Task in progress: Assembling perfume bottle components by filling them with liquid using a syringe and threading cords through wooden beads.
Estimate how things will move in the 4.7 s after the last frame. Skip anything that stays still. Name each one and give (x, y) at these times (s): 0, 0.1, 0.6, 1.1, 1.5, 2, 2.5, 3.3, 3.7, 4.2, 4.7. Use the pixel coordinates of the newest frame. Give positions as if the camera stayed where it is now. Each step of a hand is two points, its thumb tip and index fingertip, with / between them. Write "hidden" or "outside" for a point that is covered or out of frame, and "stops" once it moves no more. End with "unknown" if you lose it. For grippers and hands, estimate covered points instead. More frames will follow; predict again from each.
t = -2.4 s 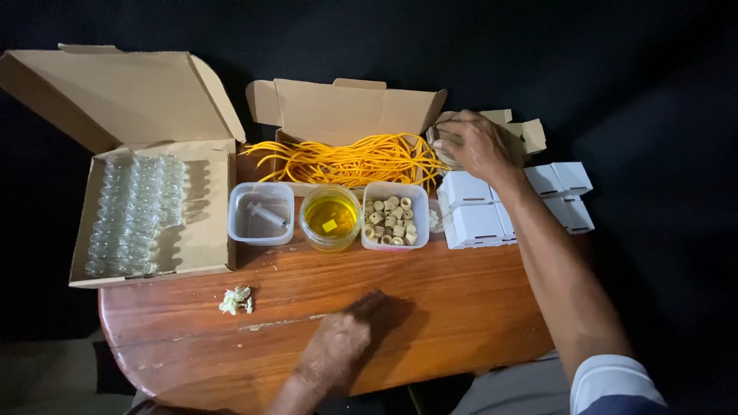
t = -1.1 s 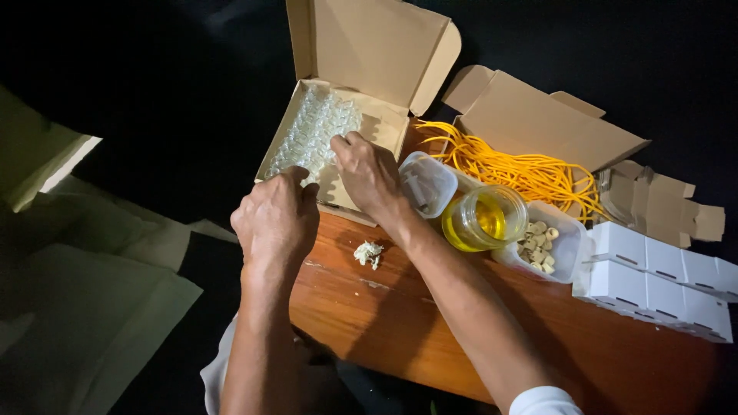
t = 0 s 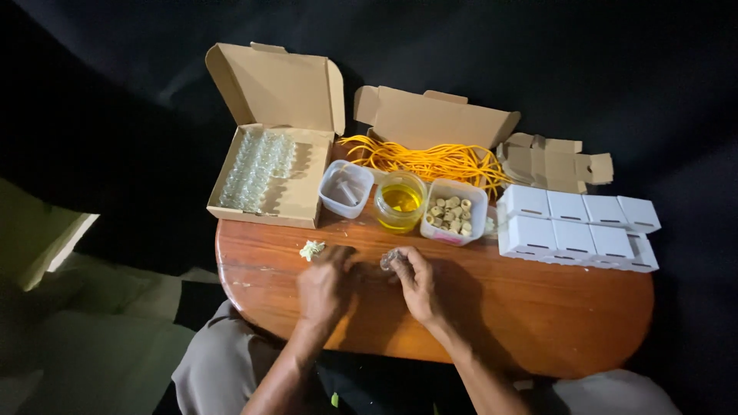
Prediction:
small clear glass bottle: (391, 259) (395, 261) (396, 263) (387, 264) (401, 254) (409, 251) (399, 254) (400, 256) (398, 260) (410, 253) (404, 257)
clump of white scraps: (311, 249) (324, 252) (392, 269) (379, 254) (400, 252) (406, 251) (393, 250) (396, 252) (394, 251) (405, 261) (395, 258)
left hand: (361, 272)/(355, 255) (329, 264)/(328, 242) (387, 285)/(390, 254) (377, 246)/(381, 248) (394, 264)/(396, 251) (397, 268)/(399, 261) (392, 248)/(390, 247) (396, 256)/(395, 255) (390, 249)/(392, 251) (400, 262)/(400, 263) (393, 255)/(395, 260)
right hand: (393, 260)/(386, 259) (399, 259)/(391, 259) (397, 272)/(395, 256) (389, 275)/(390, 261) (407, 258)/(407, 252) stops

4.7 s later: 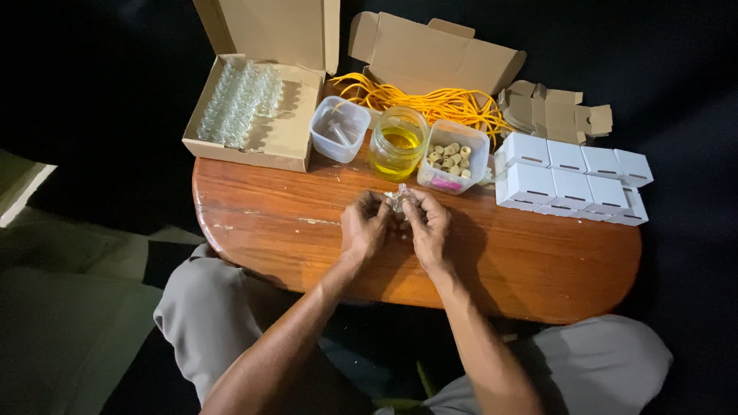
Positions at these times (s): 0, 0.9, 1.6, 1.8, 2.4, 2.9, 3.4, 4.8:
small clear glass bottle: (400, 201) (323, 184) (299, 152) (300, 151) (341, 174) (365, 193) hidden (401, 196)
plastic syringe: (339, 131) (339, 131) (339, 131) (339, 131) (339, 131) (339, 131) (339, 131) (417, 73)
clump of white scraps: (391, 202) hidden hidden (237, 200) stops
left hand: (389, 199)/(391, 205) (343, 193)/(339, 183) (311, 154)/(301, 152) (311, 153)/(300, 148) (364, 180)/(352, 167) (377, 206)/(374, 192) (388, 214)/(388, 206) (368, 134)/(363, 140)
right hand: (404, 201)/(404, 189) (338, 191)/(336, 179) (255, 224)/(269, 198) (300, 201)/(313, 185) (310, 245)/(322, 230) (344, 261)/(348, 245) (384, 175)/(372, 170) (409, 94)/(409, 57)

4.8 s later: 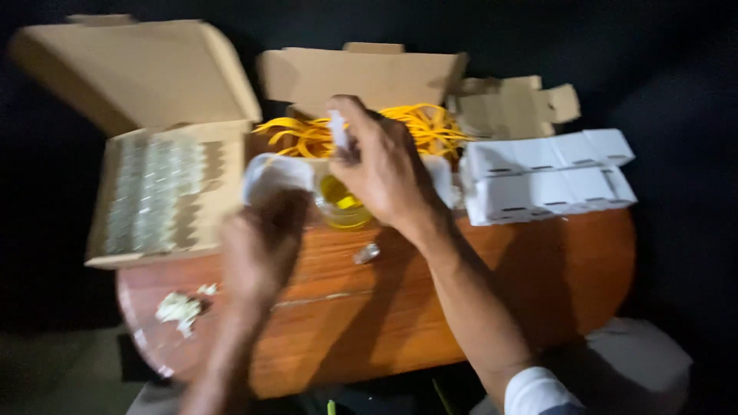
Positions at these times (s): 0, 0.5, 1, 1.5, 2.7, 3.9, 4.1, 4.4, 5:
plastic syringe: (339, 133) (340, 150) (345, 160) (350, 177) (352, 179) (361, 169) (363, 166) (365, 164) (350, 144)
left hand: (306, 204)/(303, 209) (343, 164)/(342, 142) (348, 169)/(354, 150) (351, 184)/(353, 148) (343, 197)/(340, 168) (347, 190)/(346, 176) (349, 191)/(347, 176) (352, 182)/(340, 170) (358, 167)/(355, 156)
right hand: (339, 153)/(326, 112) (336, 159)/(341, 144) (349, 153)/(357, 163) (356, 170)/(373, 175) (364, 172)/(363, 174) (370, 153)/(374, 157) (371, 149)/(375, 155) (379, 149)/(378, 143) (353, 155)/(341, 97)

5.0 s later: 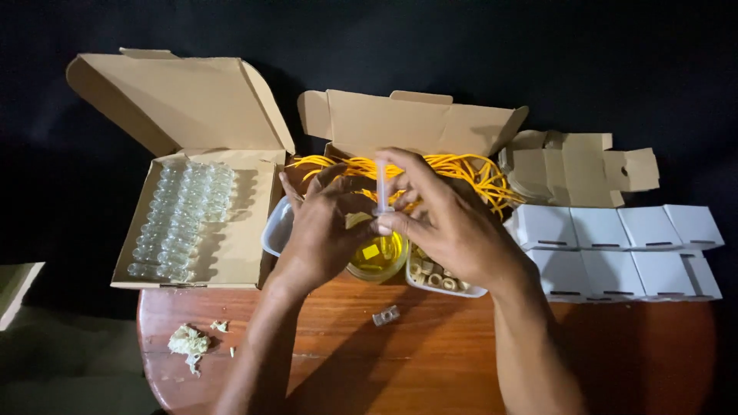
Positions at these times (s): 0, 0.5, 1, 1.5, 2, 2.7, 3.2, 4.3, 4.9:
small clear glass bottle: (386, 316) (386, 316) (386, 316) (385, 309) (433, 359) (440, 384) stops
plastic syringe: (382, 202) (383, 197) (395, 189) (412, 196) (511, 321) (503, 348) (498, 348) (493, 355) (491, 354)
left hand: (387, 227)/(386, 213) (388, 212)/(388, 203) (347, 282)/(347, 266) (391, 315)/(380, 304) (447, 377)/(442, 356) (457, 397)/(453, 373) (452, 396)/(448, 369) stops
right hand: (381, 224)/(377, 158) (370, 219)/(382, 137) (384, 196)/(409, 118) (404, 202)/(441, 137) (518, 327)/(532, 276) (500, 359)/(561, 307) (496, 358)/(550, 306) (492, 364)/(539, 314) (491, 363)/(537, 313)

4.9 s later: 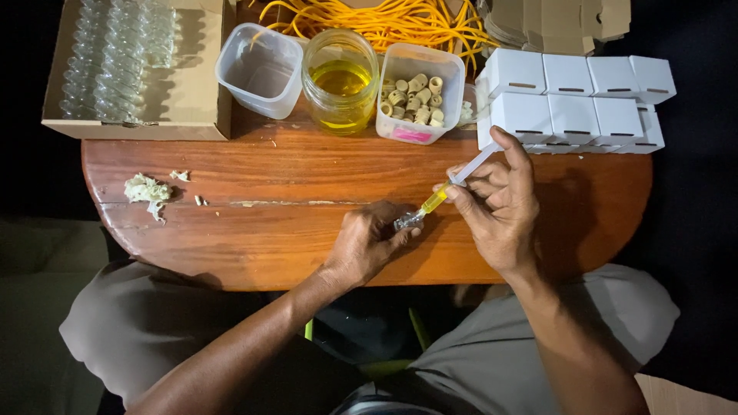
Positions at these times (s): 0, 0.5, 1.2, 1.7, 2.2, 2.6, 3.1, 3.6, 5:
right hand: (456, 189)/(503, 131) (455, 189)/(499, 132) (452, 190)/(495, 132) (451, 189)/(492, 133) (452, 190)/(492, 133) (451, 190)/(489, 134) (450, 190)/(487, 136) (449, 190)/(486, 137) (452, 188)/(480, 141)

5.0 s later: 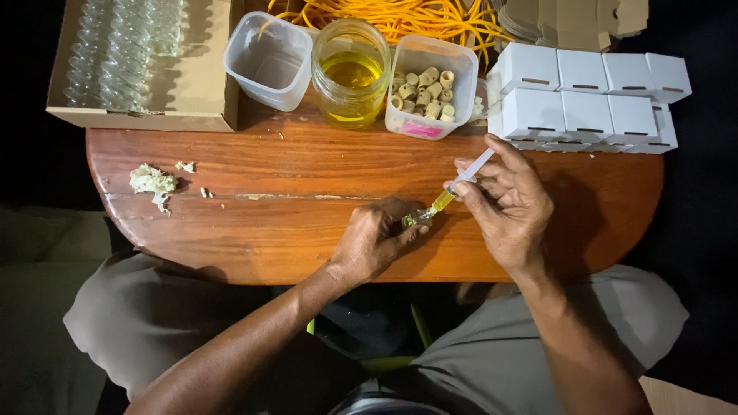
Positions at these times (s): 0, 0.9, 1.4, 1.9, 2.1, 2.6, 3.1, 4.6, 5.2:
right hand: (463, 185)/(494, 137) (463, 185)/(490, 139) (461, 186)/(488, 140) (461, 184)/(485, 142) (462, 184)/(484, 141) (459, 184)/(481, 143) (460, 185)/(481, 145) (462, 186)/(476, 149) (461, 188)/(474, 152)

